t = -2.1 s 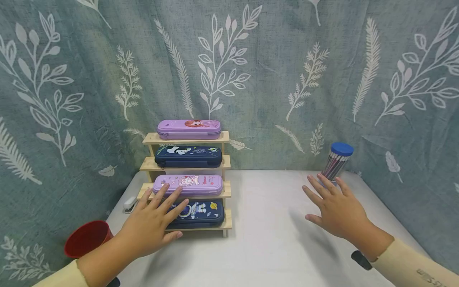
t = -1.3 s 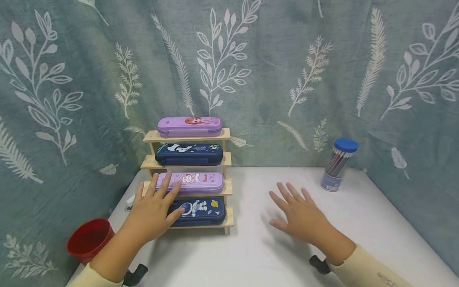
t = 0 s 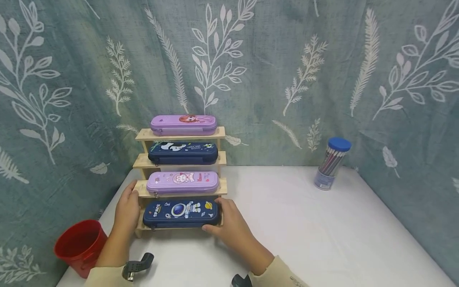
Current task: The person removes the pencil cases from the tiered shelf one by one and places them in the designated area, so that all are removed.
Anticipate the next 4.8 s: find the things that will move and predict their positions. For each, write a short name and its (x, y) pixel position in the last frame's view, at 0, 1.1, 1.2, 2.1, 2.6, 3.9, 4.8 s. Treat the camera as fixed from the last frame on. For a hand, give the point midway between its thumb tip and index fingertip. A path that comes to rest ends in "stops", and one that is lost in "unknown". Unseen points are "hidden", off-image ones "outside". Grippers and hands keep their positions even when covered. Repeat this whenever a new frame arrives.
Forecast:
navy astronaut pencil case: (182, 213) (191, 215) (195, 214) (234, 211) (262, 204) (272, 185) (269, 182)
right hand: (216, 210) (223, 208) (226, 207) (265, 204) (290, 198) (296, 182) (302, 177)

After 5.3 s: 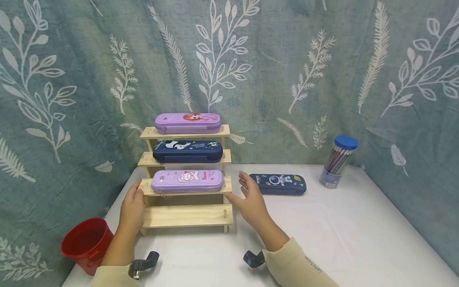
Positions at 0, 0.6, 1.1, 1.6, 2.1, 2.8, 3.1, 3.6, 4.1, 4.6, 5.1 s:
lilac bunny pencil case: (188, 180) (188, 180) (187, 180) (188, 180) (196, 187) (244, 188) (264, 186) (279, 193) (284, 200) stops
right hand: (238, 179) (218, 176) (215, 177) (216, 177) (224, 181) (269, 185) (287, 185) (301, 191) (305, 198) (305, 197) (303, 193)

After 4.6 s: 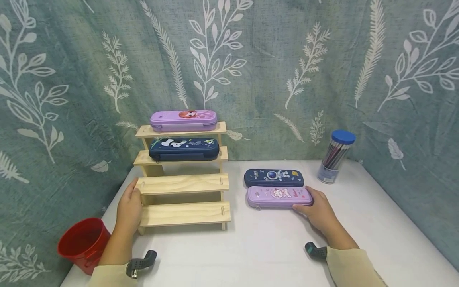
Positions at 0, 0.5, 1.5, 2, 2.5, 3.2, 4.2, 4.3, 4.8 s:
navy panda pencil case: (184, 148) (184, 148) (184, 149) (184, 148) (184, 148) (186, 149) (223, 166) (229, 169) (255, 177)
right hand: (302, 193) (300, 189) (212, 147) (210, 146) (211, 146) (214, 146) (251, 164) (257, 167) (282, 177)

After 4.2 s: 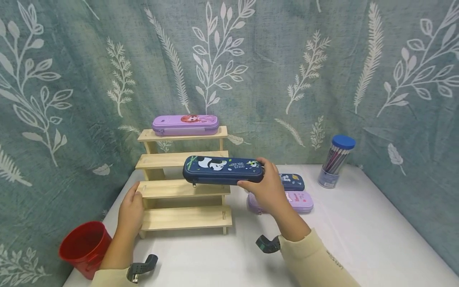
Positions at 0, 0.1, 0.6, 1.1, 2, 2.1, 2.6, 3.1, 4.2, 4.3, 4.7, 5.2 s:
navy panda pencil case: (224, 170) (230, 173) (257, 181) (276, 193) (285, 219) (285, 220) (285, 220) (284, 220) (242, 217) stops
right hand: (252, 168) (258, 171) (283, 181) (300, 193) (308, 215) (308, 215) (309, 216) (307, 213) (213, 133) (210, 129) (205, 121) (206, 122)

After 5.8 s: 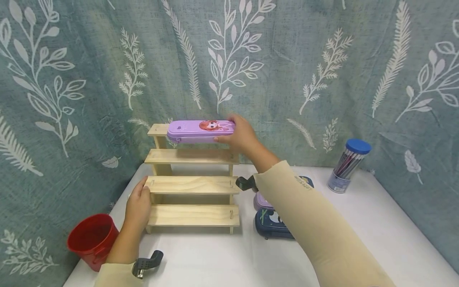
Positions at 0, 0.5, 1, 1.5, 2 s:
purple pencil case with red-haired girl: (202, 131) (234, 168) (269, 209) (289, 233) (298, 255)
right hand: (227, 129) (259, 168) (293, 207) (312, 230) (320, 248)

